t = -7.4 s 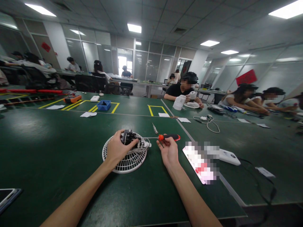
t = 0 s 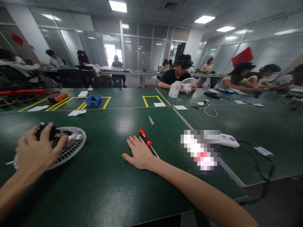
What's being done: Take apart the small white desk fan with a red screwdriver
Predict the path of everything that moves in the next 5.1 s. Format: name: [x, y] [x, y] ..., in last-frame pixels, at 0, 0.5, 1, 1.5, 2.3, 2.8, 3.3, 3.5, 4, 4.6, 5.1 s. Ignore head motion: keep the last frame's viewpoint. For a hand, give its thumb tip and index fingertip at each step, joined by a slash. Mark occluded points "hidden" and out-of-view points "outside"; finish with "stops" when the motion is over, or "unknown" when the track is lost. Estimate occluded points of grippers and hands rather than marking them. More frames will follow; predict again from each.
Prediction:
white fan grille with motor: [53, 145] [112, 135] [126, 135] stops
red and black screwdriver: [147, 141] [147, 141] [147, 141] [147, 141] [147, 141] [147, 141] [152, 139] [153, 140] [158, 135] [155, 131] [156, 131]
left hand: [68, 134]/[56, 124] [113, 133]/[113, 122] [127, 139]/[131, 132] [128, 144]/[134, 136] [131, 150]/[138, 147] [131, 145]/[133, 144] [130, 145]/[131, 145] [130, 145]/[131, 143] [129, 146]/[131, 145] [123, 145]/[126, 146] [124, 143]/[126, 143]
right hand: [121, 155]/[126, 140] [128, 153]/[128, 151] [142, 144]/[138, 144] [150, 133]/[148, 134] [139, 150]/[134, 143] [151, 134]/[152, 133] [152, 136]/[152, 128] [152, 135]/[149, 131] [155, 130]/[158, 126] [154, 130]/[158, 129] [155, 130]/[160, 130]

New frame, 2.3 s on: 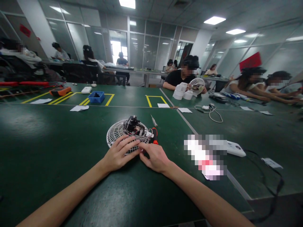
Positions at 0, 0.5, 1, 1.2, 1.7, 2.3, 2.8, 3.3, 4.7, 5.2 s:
white fan grille with motor: [129, 135] [128, 136] [129, 136] [129, 137] [128, 136] [128, 137] [129, 137] [128, 137] [130, 138] [126, 144]
red and black screwdriver: [155, 139] [155, 139] [155, 141] [156, 143] [161, 138] [159, 134] [160, 134] [160, 134] [168, 131] [167, 133]
left hand: [133, 152]/[141, 150] [133, 147]/[135, 146] [132, 147]/[133, 147] [132, 146]/[134, 145] [131, 148]/[133, 147] [126, 146]/[128, 148] [126, 145]/[129, 145] [127, 144]/[129, 145] [134, 131]/[127, 117] [127, 133]/[122, 123]
right hand: [141, 152]/[136, 145] [155, 137]/[155, 135] [155, 138]/[155, 130] [155, 138]/[152, 133] [159, 133]/[162, 128] [159, 133]/[163, 132] [159, 133]/[164, 134] [160, 133]/[164, 133] [167, 125]/[168, 130] [166, 127]/[168, 131]

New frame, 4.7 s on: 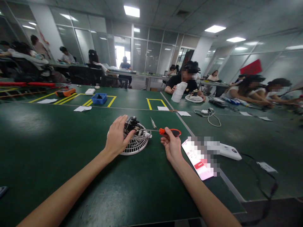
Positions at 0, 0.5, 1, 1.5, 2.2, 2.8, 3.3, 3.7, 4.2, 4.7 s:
white fan grille with motor: [130, 137] [126, 143] [124, 143] stops
left hand: [133, 131]/[128, 117] [126, 133]/[122, 124] [126, 133]/[122, 124] [128, 133]/[122, 124] [131, 131]/[119, 121] [134, 130]/[124, 122] stops

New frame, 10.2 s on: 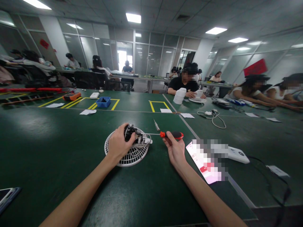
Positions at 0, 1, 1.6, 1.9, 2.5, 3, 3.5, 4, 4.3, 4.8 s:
right hand: [167, 131]/[171, 134] [167, 133]/[173, 133] [164, 133]/[169, 133] [164, 131]/[169, 133] [162, 133]/[165, 134] [161, 132]/[164, 135] [162, 134]/[168, 135] [162, 135]/[168, 135] [163, 133]/[165, 135] [164, 133]/[168, 135]

